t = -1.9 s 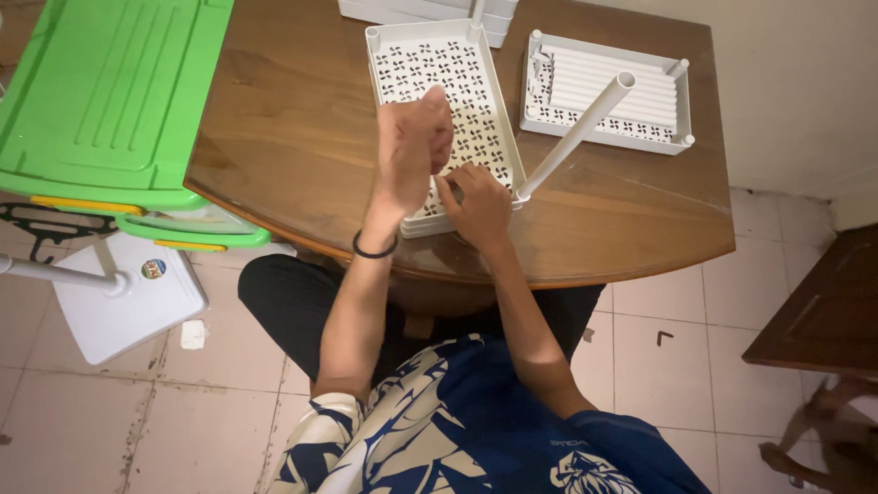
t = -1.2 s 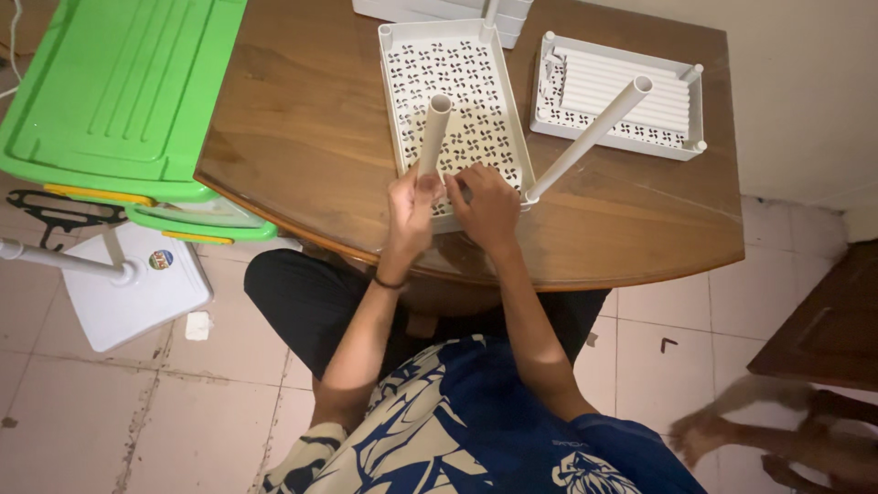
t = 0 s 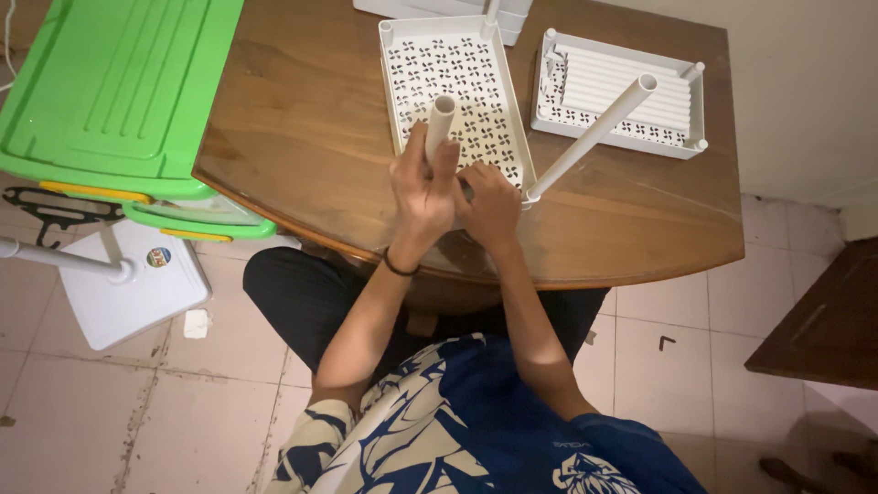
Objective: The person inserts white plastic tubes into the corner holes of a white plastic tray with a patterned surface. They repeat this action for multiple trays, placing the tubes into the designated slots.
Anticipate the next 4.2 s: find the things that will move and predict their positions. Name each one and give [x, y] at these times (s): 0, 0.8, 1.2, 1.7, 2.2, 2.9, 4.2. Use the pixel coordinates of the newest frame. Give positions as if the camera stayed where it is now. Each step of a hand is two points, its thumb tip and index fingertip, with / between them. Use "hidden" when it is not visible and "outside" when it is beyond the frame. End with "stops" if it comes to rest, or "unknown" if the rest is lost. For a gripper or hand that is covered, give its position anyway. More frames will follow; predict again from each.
white plastic tube: [435, 145] [433, 145] [429, 146] [432, 147] [428, 151] [431, 136] [416, 152]
left hand: [449, 137]/[450, 138] [439, 149]/[449, 161] [436, 170]/[439, 170] [456, 165]/[447, 192] [443, 177]/[444, 180] [443, 169]/[430, 139] [443, 164]/[443, 175]

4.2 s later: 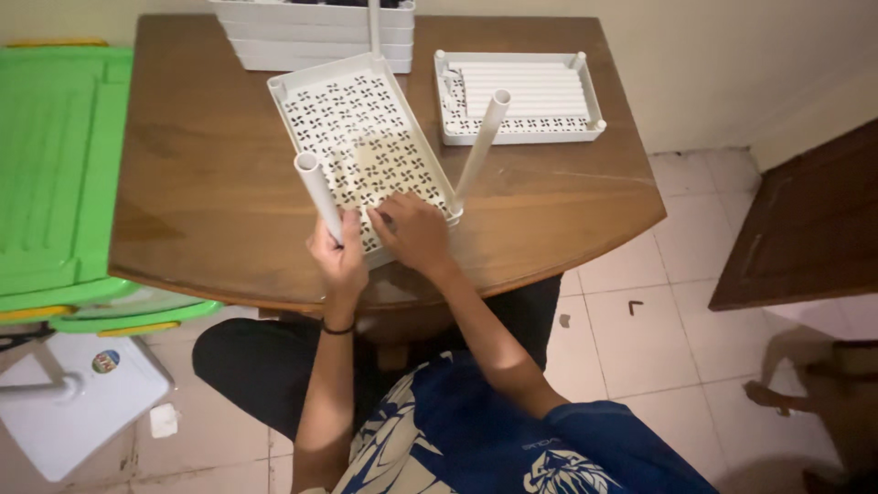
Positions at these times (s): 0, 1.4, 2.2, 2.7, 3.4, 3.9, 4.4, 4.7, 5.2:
white plastic tube: [324, 202] [330, 198] [338, 194] stops
left hand: [353, 208]/[357, 218] [352, 221]/[350, 221] [366, 203]/[363, 233] [356, 219]/[360, 217] [364, 214]/[362, 245] [366, 218]/[362, 250] [364, 211]/[355, 246] stops
right hand: [372, 213]/[385, 218] [367, 216]/[380, 217] [373, 221]/[379, 213] [370, 216]/[381, 218] [370, 215]/[383, 216] [370, 214]/[382, 214] [660, 450]/[574, 398] outside/[593, 474] [598, 489]/[544, 440]

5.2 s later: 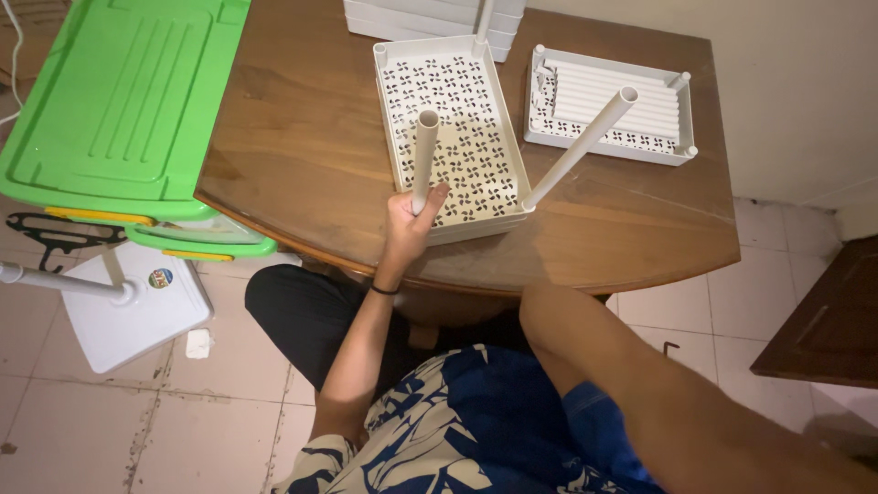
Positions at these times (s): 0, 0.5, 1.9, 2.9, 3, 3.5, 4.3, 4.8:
white plastic tube: [423, 166] [423, 163] [430, 147] [429, 156] [428, 161] [429, 164] [427, 167] [427, 155]
left hand: [443, 187]/[429, 218] [443, 187]/[430, 218] [460, 102]/[444, 151] [457, 147]/[457, 150] [450, 158]/[449, 159] [440, 185]/[443, 184] [435, 188]/[435, 199] [445, 178]/[435, 176]
right hand: outside/[680, 434] [662, 469]/[647, 424] [456, 187]/[461, 189] [458, 187]/[465, 200] [458, 188]/[465, 202] [457, 186]/[465, 202] [461, 184]/[470, 208] [462, 186]/[470, 210]

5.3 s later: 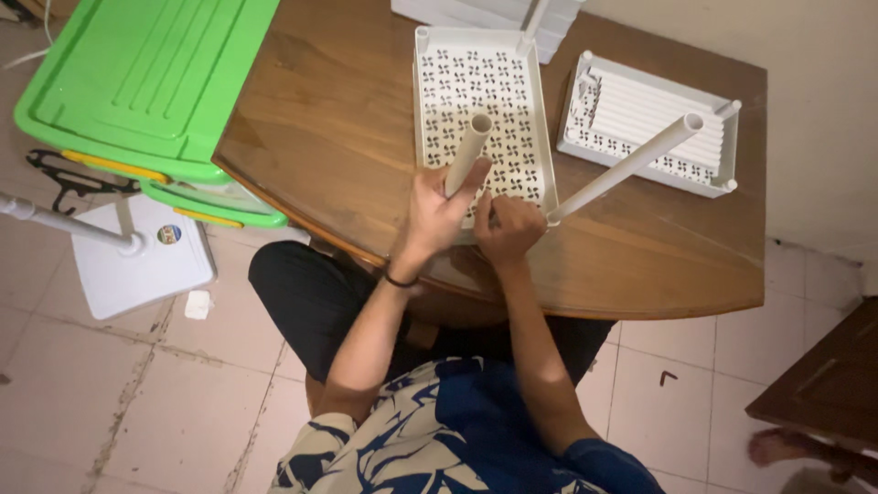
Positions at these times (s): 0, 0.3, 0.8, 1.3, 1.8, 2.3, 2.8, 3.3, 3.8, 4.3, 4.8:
white patterned plastic tray: [484, 129] [471, 124] [419, 93] [409, 76] [427, 68] [443, 63] [447, 64] [447, 60] stops
white plastic tube: [462, 163] [452, 161] [487, 124] [525, 83] [584, 46] [597, 49] [596, 50] [600, 45] [602, 45] [603, 39] [603, 53]
left hand: [484, 166]/[478, 187] [477, 179]/[472, 201] [466, 212]/[462, 177] [486, 171]/[484, 142] [538, 132]/[520, 129] [535, 133]/[530, 117] [542, 136]/[536, 114] [548, 134]/[540, 113] [550, 127]/[533, 122] [552, 124]/[538, 116] [554, 126]/[533, 125]
right hand: [485, 191]/[494, 216] [477, 190]/[488, 212] [479, 136]/[488, 140] [516, 68]/[516, 74] [598, 28]/[576, 57] [562, 45]/[580, 73] [566, 33]/[574, 68] [566, 40]/[573, 52] [548, 72]/[562, 89] [584, 51]/[579, 67] [560, 62]/[579, 81]

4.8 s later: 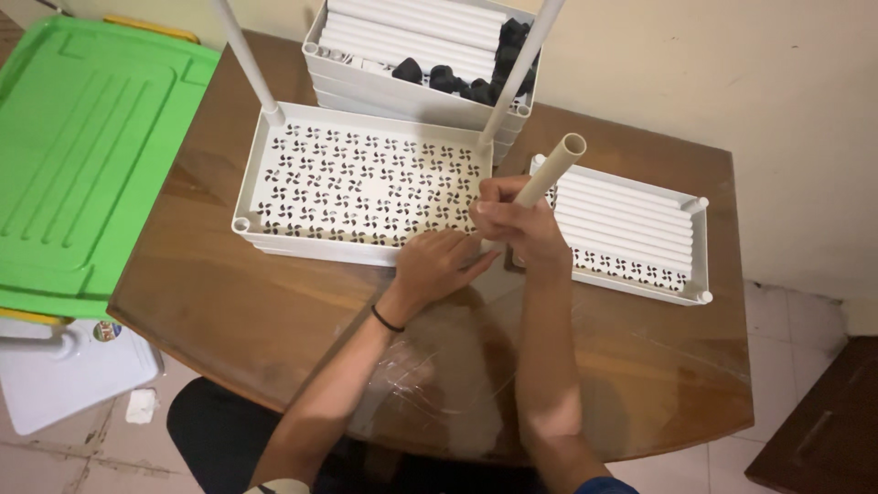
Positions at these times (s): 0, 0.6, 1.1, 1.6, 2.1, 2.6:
right hand: [486, 206]/[511, 220] [492, 207]/[516, 226] [493, 206]/[521, 222] [492, 207]/[521, 223] [520, 213]/[502, 220] [563, 197]/[509, 234]

